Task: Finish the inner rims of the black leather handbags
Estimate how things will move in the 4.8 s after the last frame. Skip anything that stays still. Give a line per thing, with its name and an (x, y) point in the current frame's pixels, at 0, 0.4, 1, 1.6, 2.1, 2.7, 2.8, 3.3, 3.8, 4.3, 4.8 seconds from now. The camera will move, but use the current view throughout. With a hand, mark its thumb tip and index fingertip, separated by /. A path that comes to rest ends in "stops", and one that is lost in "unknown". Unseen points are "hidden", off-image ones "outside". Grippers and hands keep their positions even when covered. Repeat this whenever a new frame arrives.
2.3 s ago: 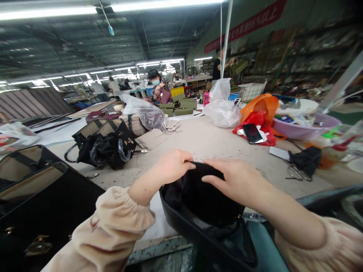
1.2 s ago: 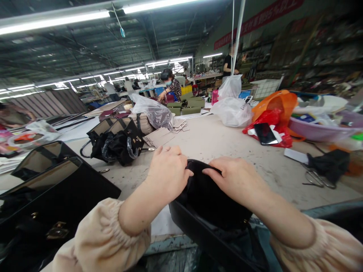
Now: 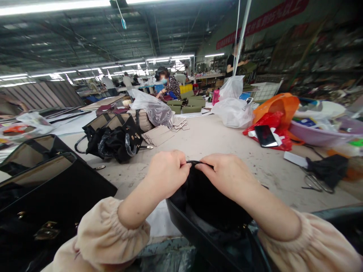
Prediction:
black leather handbag: (211, 213) (212, 214) (212, 213) (213, 219) (212, 220) (212, 219) (211, 220) (210, 220) (203, 218) (213, 232) (216, 223)
left hand: (189, 163)/(184, 169) (189, 162)/(184, 168) (187, 163)/(183, 170) (177, 170)/(175, 161) (190, 176)/(175, 180) (185, 170)/(176, 175) (185, 169)/(176, 175) (183, 167)/(175, 175) (186, 164)/(180, 171) (189, 167)/(188, 153) (197, 159)/(195, 161)
right hand: (200, 165)/(203, 171) (200, 164)/(206, 172) (199, 163)/(202, 171) (195, 164)/(197, 169) (195, 164)/(198, 169) (191, 164)/(193, 167) (191, 164)/(191, 167) (189, 163)/(193, 168) (192, 166)/(193, 165) (218, 162)/(217, 168) (215, 160)/(219, 169)

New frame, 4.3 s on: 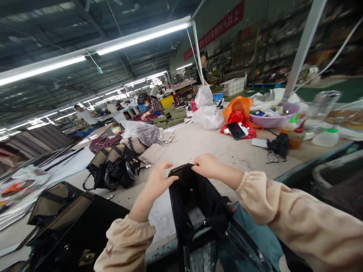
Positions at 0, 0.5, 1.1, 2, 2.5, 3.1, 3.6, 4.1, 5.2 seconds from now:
black leather handbag: (200, 212) (200, 206) (198, 203) (199, 203) (197, 203) (197, 203) (196, 203) (198, 200) (198, 201)
left hand: (176, 175)/(174, 166) (181, 168)/(180, 170) (181, 168)/(179, 169) (182, 168)/(181, 171) (183, 170)/(178, 170) (182, 168)/(183, 171) (184, 171)/(185, 173) (181, 167)/(182, 169) (185, 170)/(187, 172)
right hand: (194, 166)/(197, 170) (193, 166)/(197, 170) (189, 166)/(192, 169) (190, 165)/(195, 169) (190, 165)/(195, 168) (190, 165)/(194, 169) (191, 165)/(194, 170) (189, 165)/(188, 166) (192, 165)/(189, 165)

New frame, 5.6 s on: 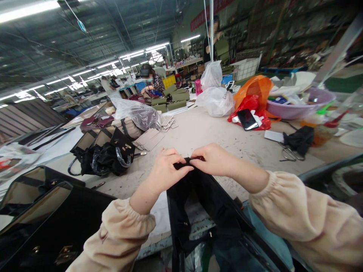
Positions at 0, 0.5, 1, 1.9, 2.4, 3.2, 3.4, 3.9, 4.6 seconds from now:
left hand: (190, 166)/(186, 165) (185, 163)/(185, 167) (185, 162)/(186, 164) (188, 162)/(186, 165) (188, 162)/(187, 165) (186, 162)/(186, 164) stops

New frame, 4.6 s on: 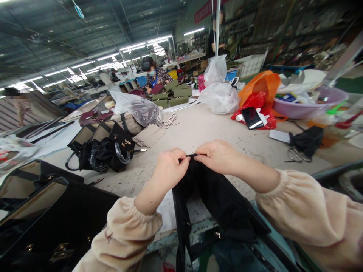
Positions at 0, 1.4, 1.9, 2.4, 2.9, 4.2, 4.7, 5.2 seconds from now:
black leather handbag: (213, 206) (211, 208) (212, 208) (210, 207) (214, 200) (221, 201) stops
left hand: (188, 158)/(186, 165) (184, 159)/(183, 163) (185, 158)/(185, 162) (184, 160)/(183, 162) (186, 156)/(184, 155) (191, 157)/(193, 152) (190, 155)/(190, 156) (189, 153)/(190, 155)
right hand: (196, 157)/(203, 163) (196, 155)/(202, 160) (195, 156)/(197, 158) (193, 154)/(198, 156) (196, 151)/(202, 154) stops

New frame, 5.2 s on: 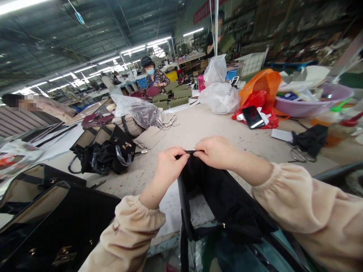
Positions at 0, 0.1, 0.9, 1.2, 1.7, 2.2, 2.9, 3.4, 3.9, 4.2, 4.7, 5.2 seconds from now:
black leather handbag: (220, 204) (220, 204) (220, 204) (219, 204) (216, 203) (217, 205) (216, 206) (213, 205) (213, 205) (212, 205) (214, 205) (210, 208)
left hand: (187, 155)/(188, 157) (187, 155)/(188, 157) (187, 154)/(189, 156) (187, 154)/(188, 157) (182, 161)/(180, 155) (183, 155)/(184, 156) (181, 157)/(181, 155) (180, 158)/(180, 152) (181, 155)/(183, 152) (181, 156)/(184, 153) (181, 155)/(183, 156) (178, 157)/(180, 159)
right hand: (195, 153)/(200, 156) (195, 153)/(200, 156) (195, 153)/(201, 156) (194, 153)/(200, 157) (192, 153)/(198, 157) (191, 154)/(198, 158) (189, 154)/(194, 157) (188, 154)/(192, 156) (189, 154)/(193, 155) (189, 154)/(193, 156) (189, 154)/(193, 157) (183, 156)/(187, 159)

